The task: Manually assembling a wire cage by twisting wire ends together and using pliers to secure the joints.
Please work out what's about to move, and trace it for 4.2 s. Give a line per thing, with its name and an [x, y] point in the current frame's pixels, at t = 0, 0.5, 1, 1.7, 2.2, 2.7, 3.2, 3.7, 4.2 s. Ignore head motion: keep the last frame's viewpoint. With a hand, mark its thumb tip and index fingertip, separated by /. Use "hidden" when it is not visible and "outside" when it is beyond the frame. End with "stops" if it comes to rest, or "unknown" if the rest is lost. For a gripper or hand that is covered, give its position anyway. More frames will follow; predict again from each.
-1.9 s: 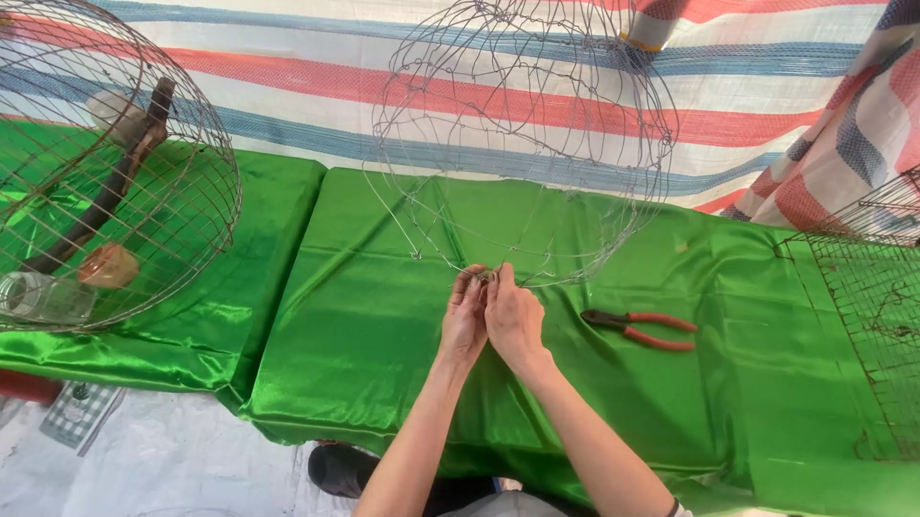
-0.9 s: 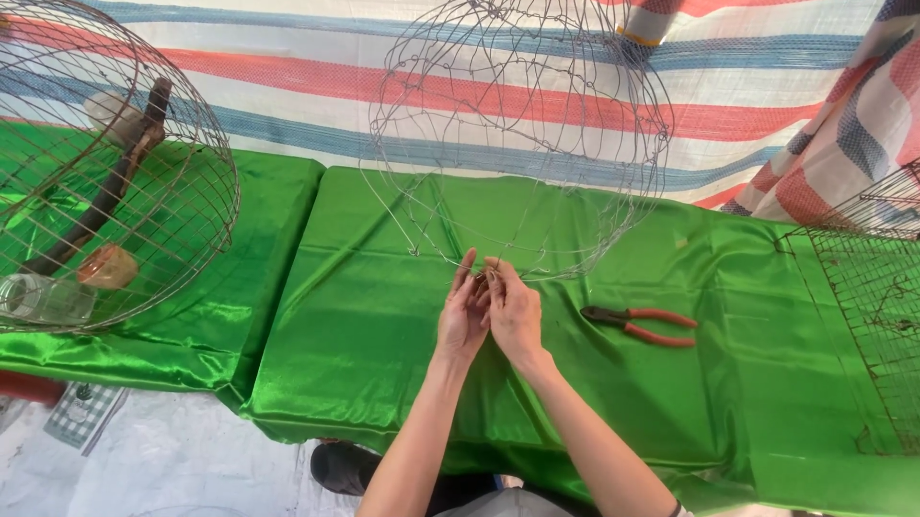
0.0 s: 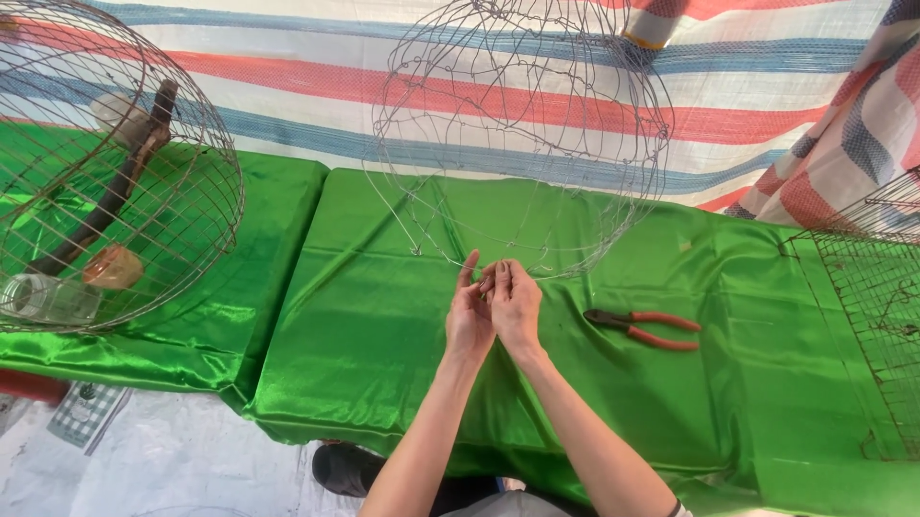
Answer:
left hand: [484, 282]/[482, 254] [489, 279]/[486, 257] [484, 271]/[477, 256] [507, 261]/[513, 257] [504, 251]/[510, 252] [500, 265]/[508, 256] [495, 274]/[503, 266] stops
right hand: [502, 263]/[484, 280] [485, 275]/[474, 265] [484, 281]/[484, 260] [482, 288]/[486, 281] [484, 285]/[494, 268] [484, 286]/[491, 276] [522, 311]/[523, 290] [521, 279]/[521, 271] [526, 285]/[523, 281]

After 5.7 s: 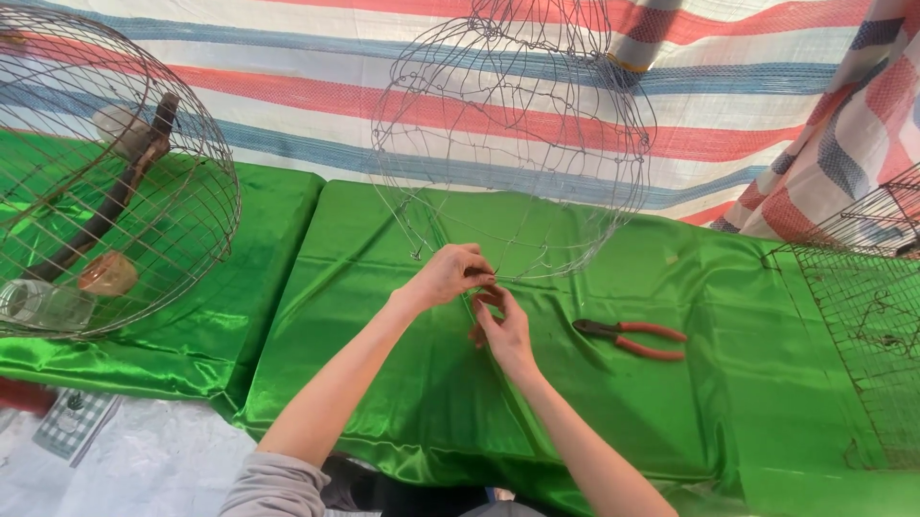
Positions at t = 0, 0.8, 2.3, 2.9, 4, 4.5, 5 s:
right hand: [478, 301]/[484, 284] [480, 292]/[469, 291] [482, 286]/[480, 292] [477, 284]/[473, 289] [479, 275]/[473, 283] [490, 278]/[485, 277] [505, 263]/[498, 266]

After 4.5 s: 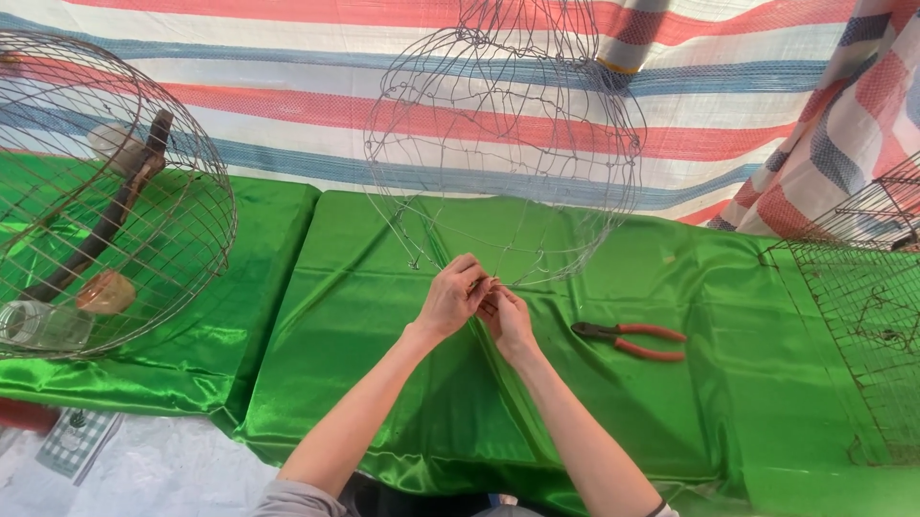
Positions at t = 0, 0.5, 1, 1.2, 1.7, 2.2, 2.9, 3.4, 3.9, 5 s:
left hand: [492, 279]/[484, 286] [494, 275]/[487, 281] [494, 276]/[490, 282] [495, 278]/[490, 284] [495, 280]/[489, 285] [497, 285]/[491, 283] [497, 282]/[491, 284] [498, 289]/[498, 274] [493, 286]/[493, 283] [502, 295]/[508, 292]
right hand: [488, 287]/[483, 287] [503, 272]/[495, 275] [501, 277]/[510, 260] [501, 274]/[512, 254] [505, 276]/[492, 280] [492, 280]/[488, 284] [488, 273]/[495, 278] [497, 304]/[508, 289] [563, 279]/[579, 286] [544, 286]/[543, 281]

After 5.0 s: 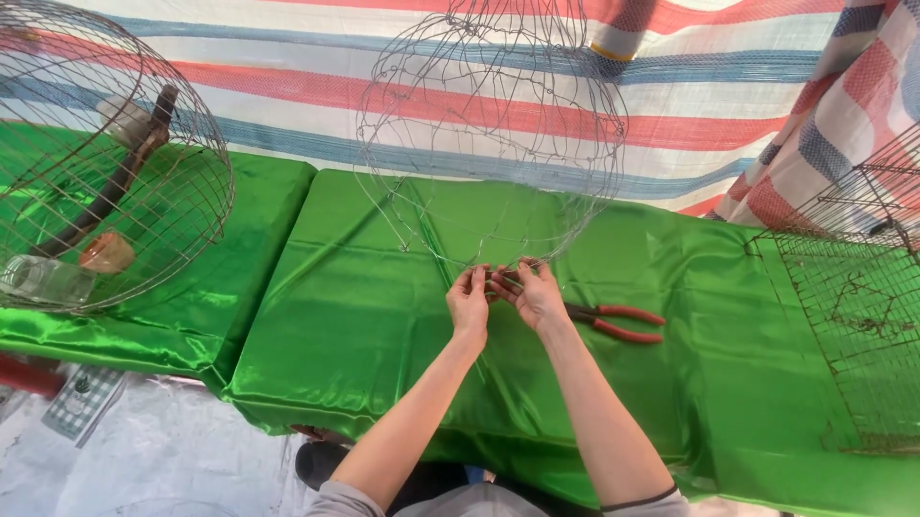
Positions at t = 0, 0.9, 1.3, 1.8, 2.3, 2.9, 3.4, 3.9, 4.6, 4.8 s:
left hand: [481, 270]/[487, 266] [519, 236]/[505, 228] [521, 251]/[518, 249] [522, 243]/[523, 247] [525, 241]/[529, 245] [529, 244]/[530, 251] [525, 242]/[527, 248] [513, 223]/[512, 236] [470, 261]/[472, 257] [472, 276]/[472, 266]

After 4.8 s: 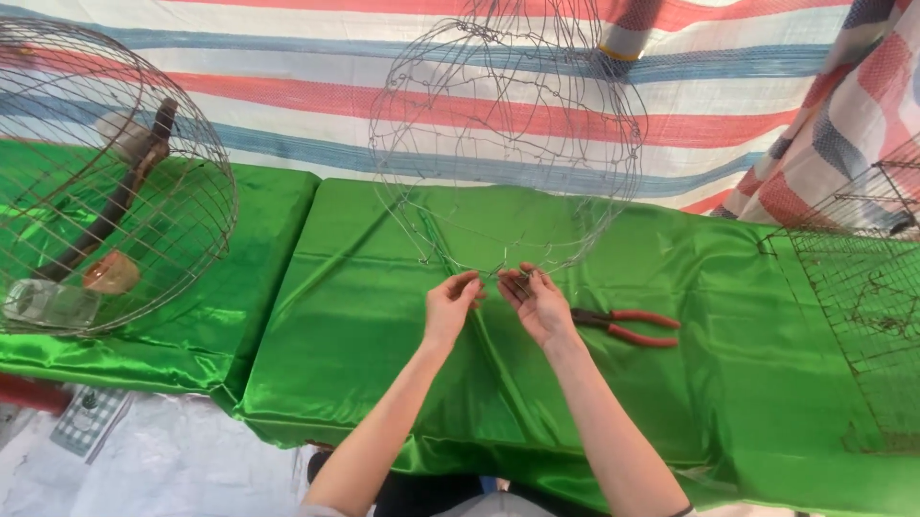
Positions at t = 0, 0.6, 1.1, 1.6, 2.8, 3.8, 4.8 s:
left hand: [477, 284]/[478, 274] [497, 280]/[501, 276] [500, 275]/[505, 269] [500, 276]/[504, 268] [502, 277]/[503, 280] [516, 254]/[512, 258] [516, 252]/[517, 258]
right hand: [535, 272]/[526, 264] [531, 272]/[525, 264] [529, 270]/[522, 264] [527, 278]/[521, 275] [512, 273]/[510, 267] [508, 272]/[502, 269] [506, 273]/[500, 273]

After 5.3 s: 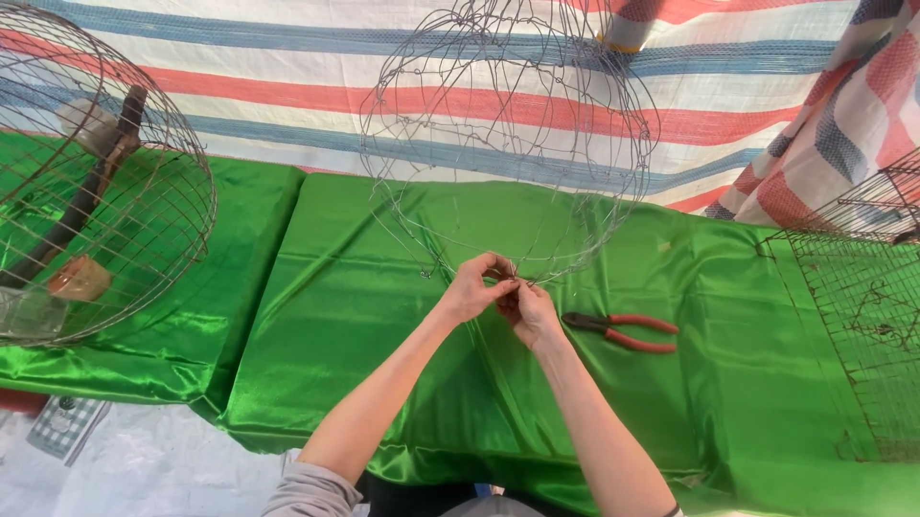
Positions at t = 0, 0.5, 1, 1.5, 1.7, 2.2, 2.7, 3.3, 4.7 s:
left hand: [518, 285]/[515, 272] [518, 290]/[516, 273] [516, 280]/[519, 276] [514, 280]/[513, 273] [514, 282]/[512, 275] [515, 277]/[511, 275] [510, 274]/[510, 272] [478, 288]/[495, 265] [484, 290]/[493, 270]
right hand: [509, 280]/[505, 285] [506, 283]/[501, 286] [506, 281]/[499, 282] [506, 276]/[501, 280] [508, 277]/[503, 278] [500, 282]/[505, 278] [500, 278]/[502, 277] [522, 277]/[509, 271] [535, 285]/[534, 275]

